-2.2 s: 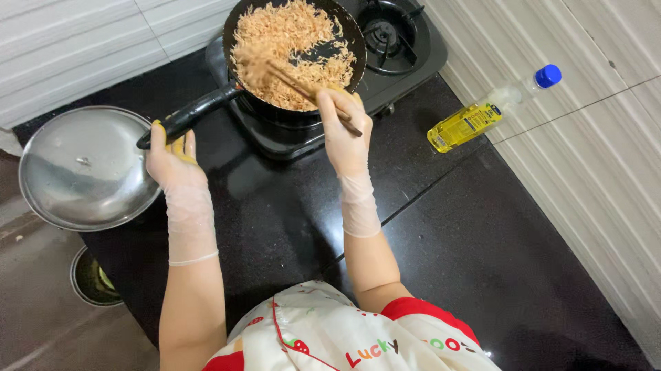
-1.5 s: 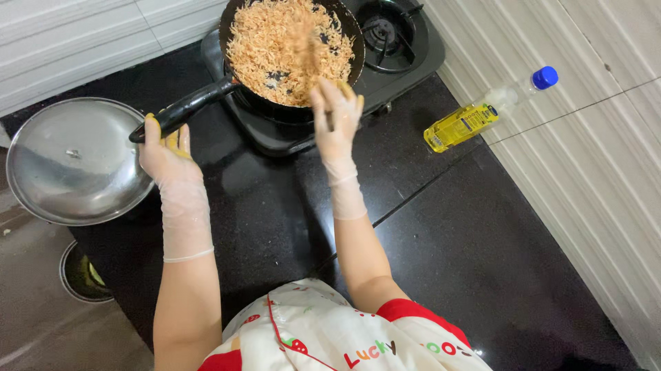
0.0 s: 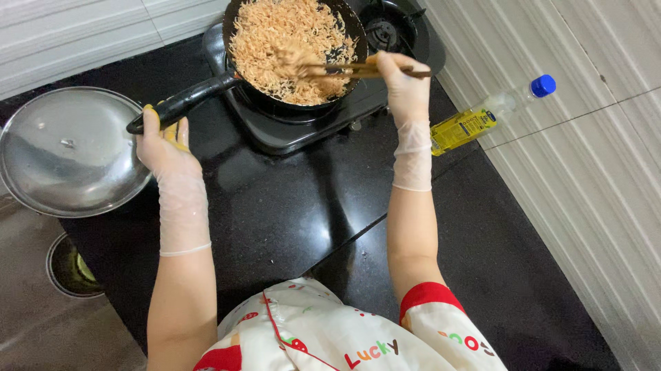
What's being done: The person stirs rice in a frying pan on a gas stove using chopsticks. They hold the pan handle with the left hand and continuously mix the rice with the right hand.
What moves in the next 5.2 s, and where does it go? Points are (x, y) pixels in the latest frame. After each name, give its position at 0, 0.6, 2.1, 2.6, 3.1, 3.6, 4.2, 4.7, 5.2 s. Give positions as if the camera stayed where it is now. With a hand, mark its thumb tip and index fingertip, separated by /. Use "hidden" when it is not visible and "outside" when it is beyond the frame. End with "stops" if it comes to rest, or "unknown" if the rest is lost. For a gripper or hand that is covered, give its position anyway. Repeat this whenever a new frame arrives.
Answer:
pair of wooden chopsticks: (364, 71) (337, 50) (344, 58) (335, 31) (306, 85) (261, 62) (378, 57) (330, 65) (384, 56)
right hand: (378, 52)/(370, 56) (351, 32)/(342, 34) (353, 53)/(352, 49) (340, 26)/(340, 21) (314, 86)/(313, 78) (264, 70)/(263, 58) (384, 49)/(380, 47) (342, 60)/(335, 58) (394, 40)/(385, 45)

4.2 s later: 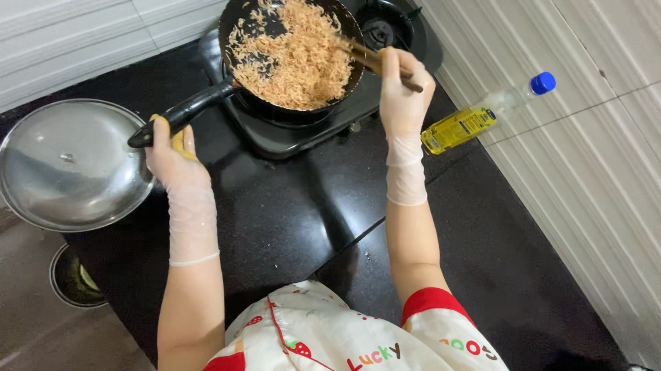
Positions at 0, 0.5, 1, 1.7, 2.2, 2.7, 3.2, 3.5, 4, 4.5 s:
pair of wooden chopsticks: (379, 64) (331, 73) (386, 63) (336, 73) (346, 39) (357, 72) (355, 32) (337, 85) (294, 87) (325, 64)
left hand: (158, 122)/(154, 115) (157, 120)/(156, 114) (159, 120)/(157, 115) (158, 121)/(157, 116) (160, 121)/(158, 114) (158, 123)/(155, 117) (156, 124)/(156, 118) (154, 127)/(151, 120) (161, 139)/(155, 132) (163, 131)/(159, 126)
right hand: (385, 56)/(380, 53) (343, 68)/(336, 66) (395, 47)/(386, 52) (341, 61)/(334, 61) (349, 34)/(348, 28) (372, 56)/(367, 55) (358, 26)/(355, 27) (339, 82)/(341, 78) (302, 92)/(300, 83) (334, 63)/(329, 61)

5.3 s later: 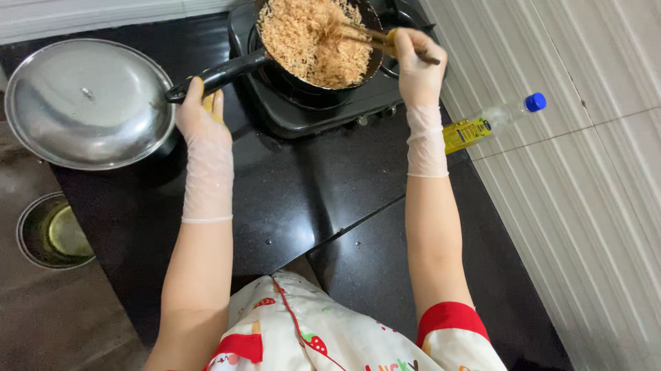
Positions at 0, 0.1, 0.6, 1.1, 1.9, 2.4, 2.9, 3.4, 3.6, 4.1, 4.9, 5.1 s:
pair of wooden chopsticks: (385, 42) (401, 37) (333, 68) (388, 44) (366, 60) (402, 17) (405, 64) (419, 27) (384, 39) (326, 60) (379, 52) (364, 65)
right hand: (400, 35)/(394, 32) (409, 29)/(405, 26) (327, 66)/(328, 62) (400, 39)/(394, 39) (381, 54)/(369, 51) (413, 8)/(408, 9) (411, 54)/(401, 57) (431, 14)/(423, 14) (388, 32)/(384, 28) (324, 65)/(325, 56) (388, 45)/(378, 45) (378, 55)/(371, 56)

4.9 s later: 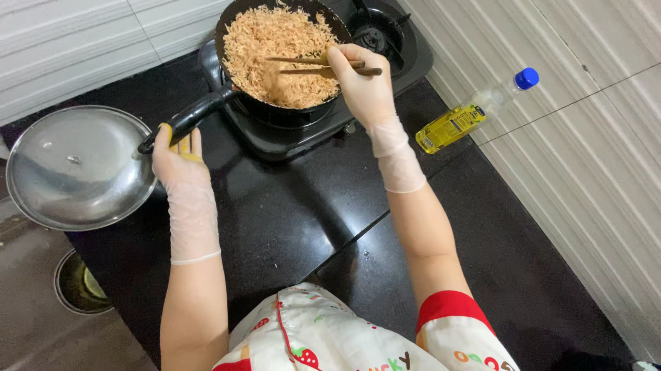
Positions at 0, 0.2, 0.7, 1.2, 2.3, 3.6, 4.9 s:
pair of wooden chopsticks: (324, 66) (314, 81) (356, 47) (307, 95) (378, 29) (345, 76) (330, 104)
right hand: (330, 58)/(322, 59) (325, 69)/(318, 71) (355, 34)/(357, 34) (307, 91)/(308, 92) (386, 18)/(381, 21) (347, 73)/(346, 70) (337, 103)/(330, 99)

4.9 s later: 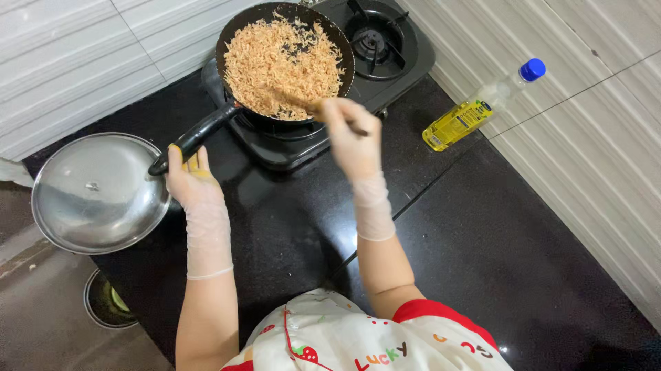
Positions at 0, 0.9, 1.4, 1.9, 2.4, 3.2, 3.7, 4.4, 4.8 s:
pair of wooden chopsticks: (318, 111) (316, 99) (334, 83) (324, 69) (355, 56) (317, 87) (294, 95) (317, 94) (348, 70)
left hand: (172, 150)/(173, 146) (156, 151)/(162, 143) (156, 151)/(163, 143) (157, 150)/(164, 143) (157, 146)/(165, 140) (161, 146)/(169, 137) stops
right hand: (324, 110)/(318, 106) (321, 96)/(322, 88) (341, 78)/(340, 73) (327, 62)/(323, 59) (362, 48)/(359, 46) (314, 69)/(314, 65) (289, 98)/(290, 88) (324, 94)/(322, 91) (356, 62)/(352, 60)

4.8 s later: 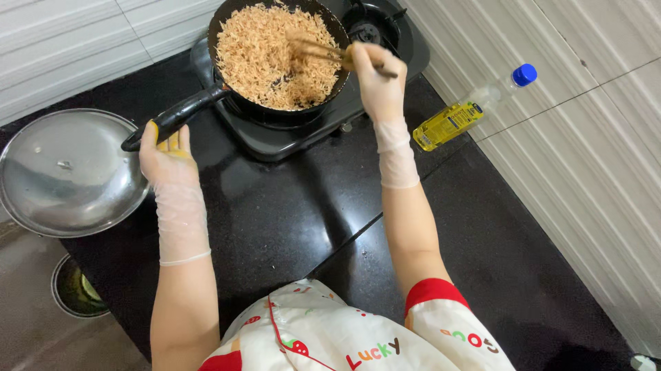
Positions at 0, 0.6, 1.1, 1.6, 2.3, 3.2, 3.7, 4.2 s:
pair of wooden chopsticks: (346, 58) (348, 25) (311, 75) (270, 61) (304, 60) (315, 64) (351, 57) (315, 67)
right hand: (355, 50)/(351, 48) (352, 11)/(350, 14) (316, 68)/(315, 67) (265, 66)/(266, 58) (305, 57)/(306, 51) (313, 58)/(312, 53) (363, 32)/(355, 40) (313, 65)/(315, 59)

